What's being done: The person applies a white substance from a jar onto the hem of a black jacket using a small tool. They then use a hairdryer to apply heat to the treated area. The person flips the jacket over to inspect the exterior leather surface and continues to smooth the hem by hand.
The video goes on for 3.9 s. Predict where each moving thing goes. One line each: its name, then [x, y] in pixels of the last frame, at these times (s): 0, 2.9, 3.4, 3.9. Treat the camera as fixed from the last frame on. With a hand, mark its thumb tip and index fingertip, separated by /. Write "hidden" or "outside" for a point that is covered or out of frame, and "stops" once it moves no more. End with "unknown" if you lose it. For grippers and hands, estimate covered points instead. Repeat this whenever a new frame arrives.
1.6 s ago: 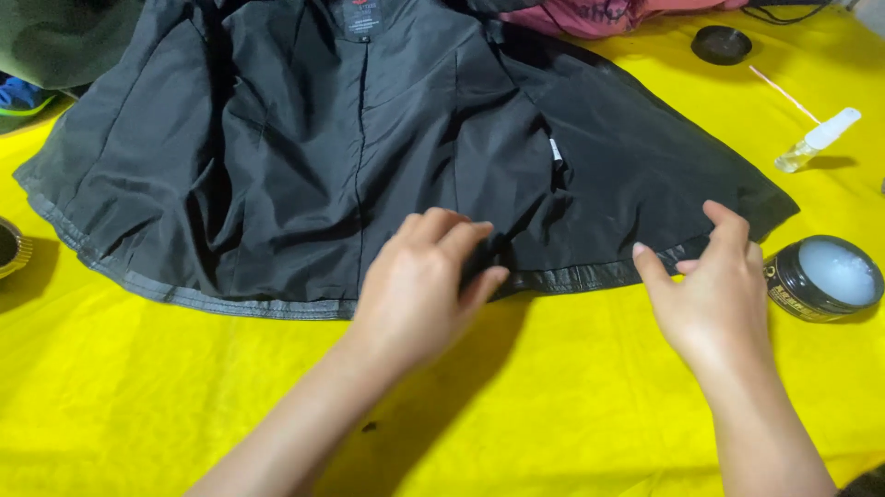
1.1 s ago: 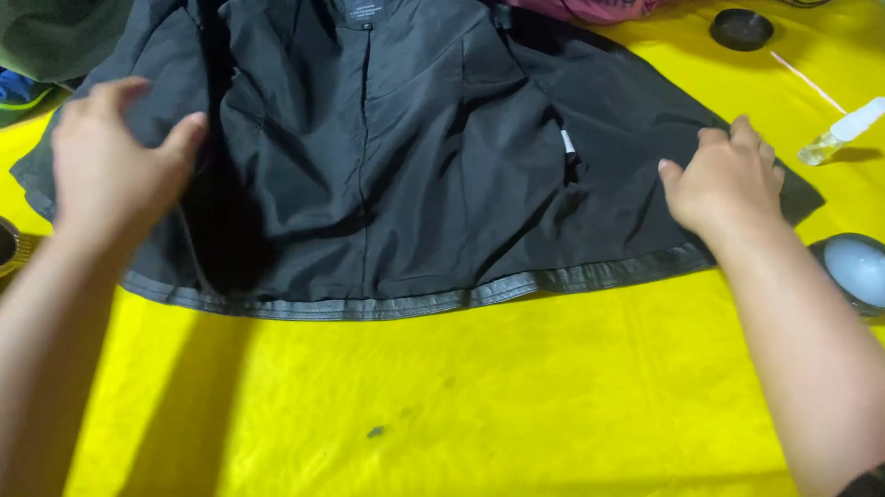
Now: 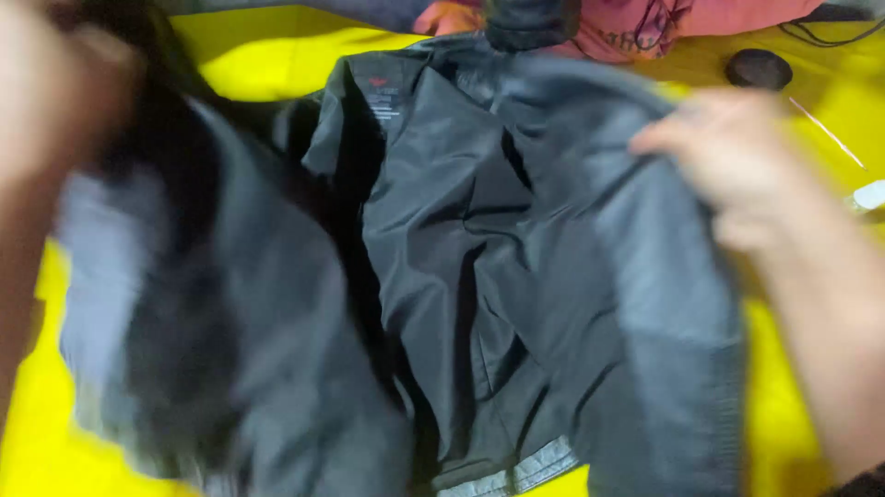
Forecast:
black leather jacket: [429, 269] hidden hidden [419, 176]

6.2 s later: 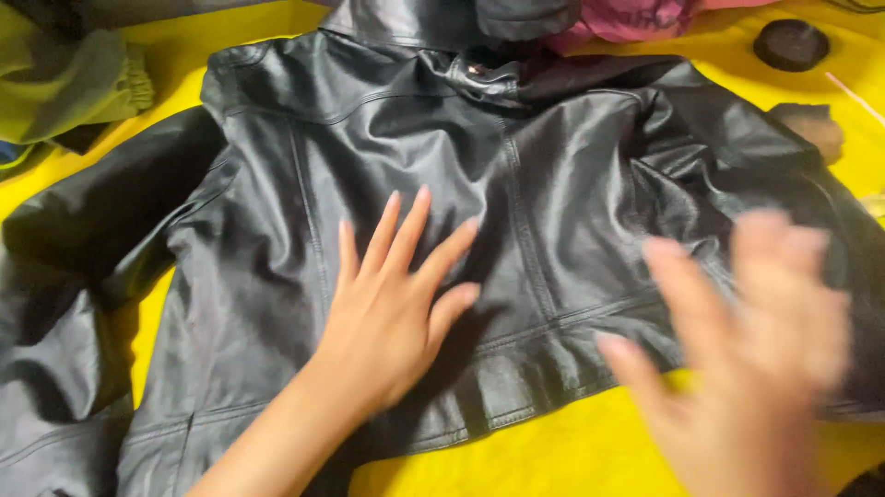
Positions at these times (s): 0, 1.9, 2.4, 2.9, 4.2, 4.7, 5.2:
black leather jacket: [436, 235] [420, 220] [433, 208] [424, 226] [418, 221] [409, 219] [412, 216]
left hand: [464, 294]/[464, 230] outside/[294, 478] outside/[190, 466] outside/[243, 458] [260, 440]/[231, 457] [223, 452]/[226, 476] [232, 364]/[221, 344]

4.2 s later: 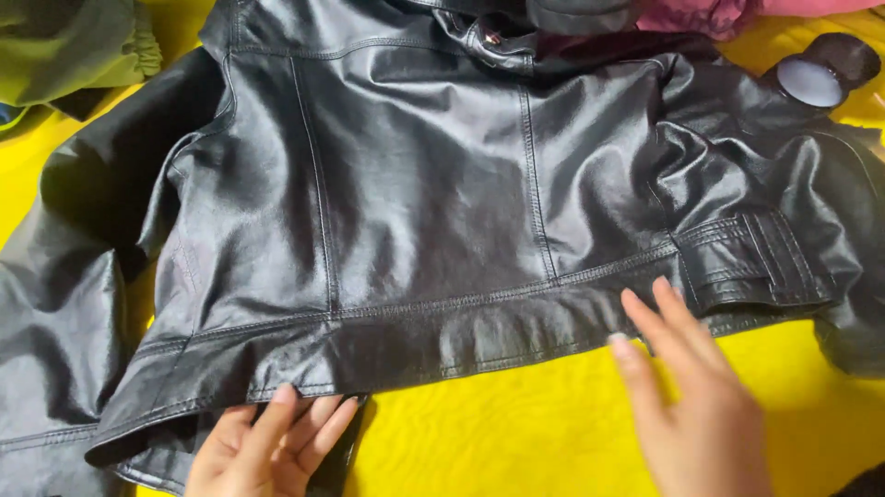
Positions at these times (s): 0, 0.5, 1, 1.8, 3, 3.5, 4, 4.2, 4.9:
black leather jacket: [429, 200] [423, 203] [430, 200] [422, 193] [418, 196] [413, 192] [420, 206] [427, 204] [426, 203]
left hand: [286, 403]/[262, 418] [256, 414]/[259, 434] [262, 338]/[250, 320] [252, 321]/[243, 348] [311, 416]/[308, 405] unknown
right hand: [613, 354]/[610, 311] [381, 388]/[368, 336] [385, 329]/[375, 332] [372, 335]/[391, 323] [383, 350]/[345, 344] [302, 352]/[314, 364] [354, 402]/[343, 393] [362, 435]/[347, 447] [391, 379]/[398, 400]

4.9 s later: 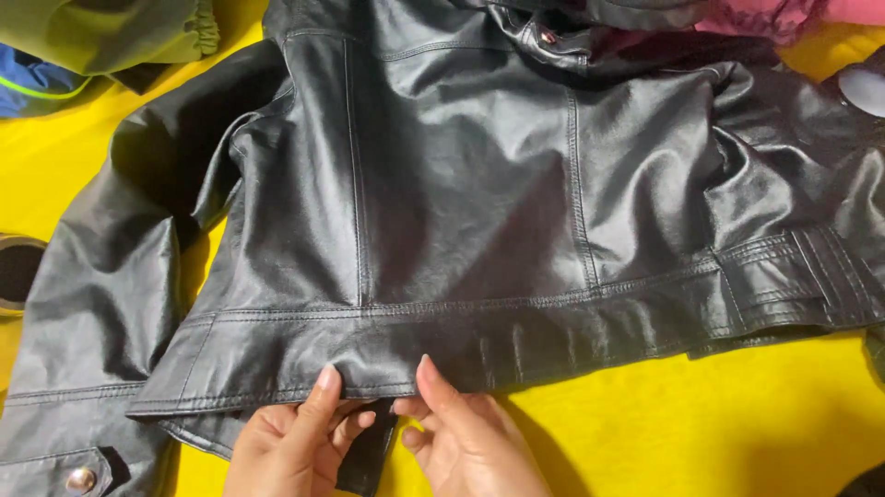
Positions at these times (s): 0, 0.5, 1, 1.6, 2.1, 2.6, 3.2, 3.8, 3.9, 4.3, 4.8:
left hand: [331, 376]/[307, 454] [362, 361]/[380, 413] [380, 372]/[386, 446] [347, 378]/[368, 454] [368, 375]/[383, 436] [353, 381]/[360, 436] [289, 354]/[286, 279] [307, 420]/[299, 337] [314, 434]/[307, 345] [379, 441]/[363, 345] [352, 425]/[308, 350]
right hand: [421, 364]/[426, 385] [397, 344]/[391, 413] [398, 350]/[416, 397] [409, 359]/[415, 439] [390, 349]/[417, 420] [409, 384]/[451, 457] [414, 370]/[434, 281] [454, 406]/[460, 314] [489, 387]/[507, 297] [460, 397]/[474, 310] [497, 387]/[509, 303]

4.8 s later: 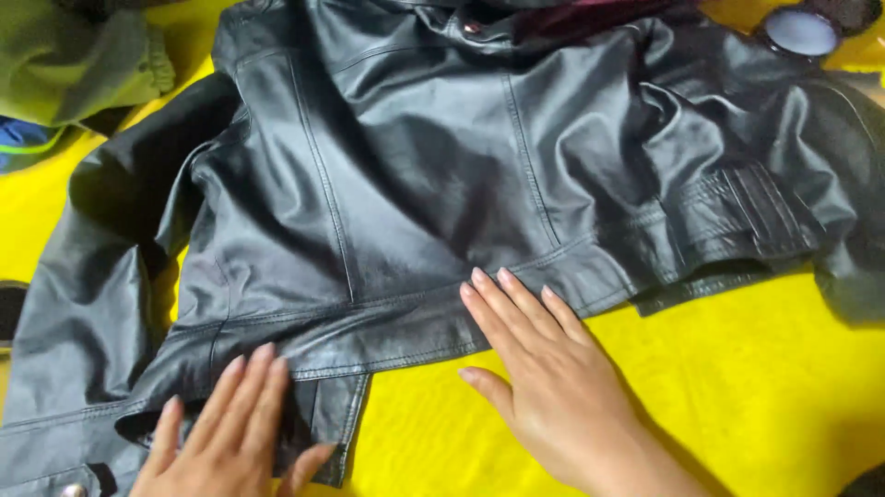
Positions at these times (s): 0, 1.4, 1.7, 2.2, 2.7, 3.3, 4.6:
black leather jacket: [422, 179] [425, 187] [419, 179] [420, 180] [417, 187] [418, 165] [422, 207]
left hand: [329, 426]/[277, 358] [325, 342]/[327, 327] [315, 321]/[319, 311] [300, 297]/[318, 306] [311, 311]/[294, 313] [356, 251]/[365, 229] [284, 410]/[309, 389]
right hand: [463, 373]/[464, 290] [407, 336]/[386, 316] [394, 307]/[387, 295] [379, 297]/[373, 281] [359, 307]/[372, 297] [331, 306]/[358, 329] [396, 378]/[390, 363]

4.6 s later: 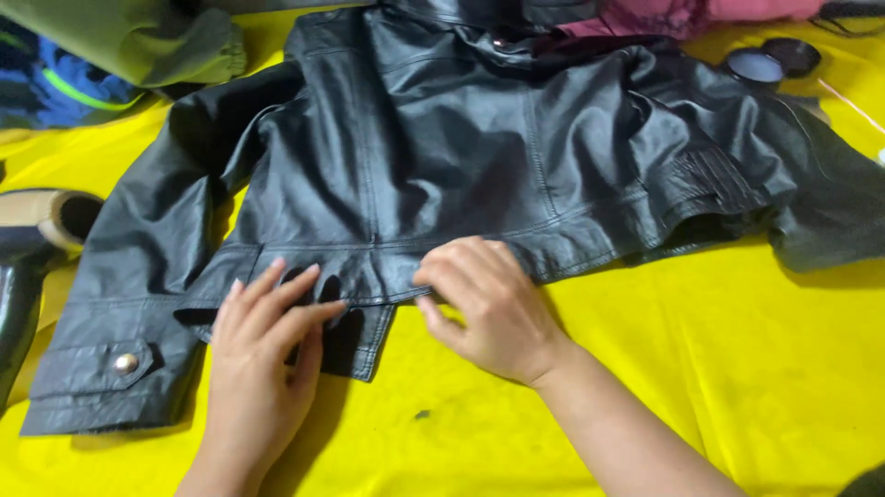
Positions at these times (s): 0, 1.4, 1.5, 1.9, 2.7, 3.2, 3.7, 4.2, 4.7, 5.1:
black leather jacket: [454, 159] [449, 154] [449, 157] [445, 153] [449, 147] [450, 148] [449, 148] stops
left hand: [317, 327]/[343, 309] [374, 300]/[370, 275] [374, 305]/[368, 282] [352, 293]/[350, 282] [348, 283]/[368, 283] [351, 272]/[377, 272] [360, 262]/[361, 279] [361, 248]/[378, 252] [366, 254]/[360, 267] [355, 241]/[361, 252]
right hand: [422, 298]/[418, 283] [418, 281]/[415, 272] [418, 280]/[414, 273] [390, 285]/[382, 278] [397, 280]/[385, 275] [392, 276]/[380, 252] [386, 264]/[401, 291] [388, 271]/[370, 241] [400, 270]/[401, 282] [393, 266]/[387, 258]

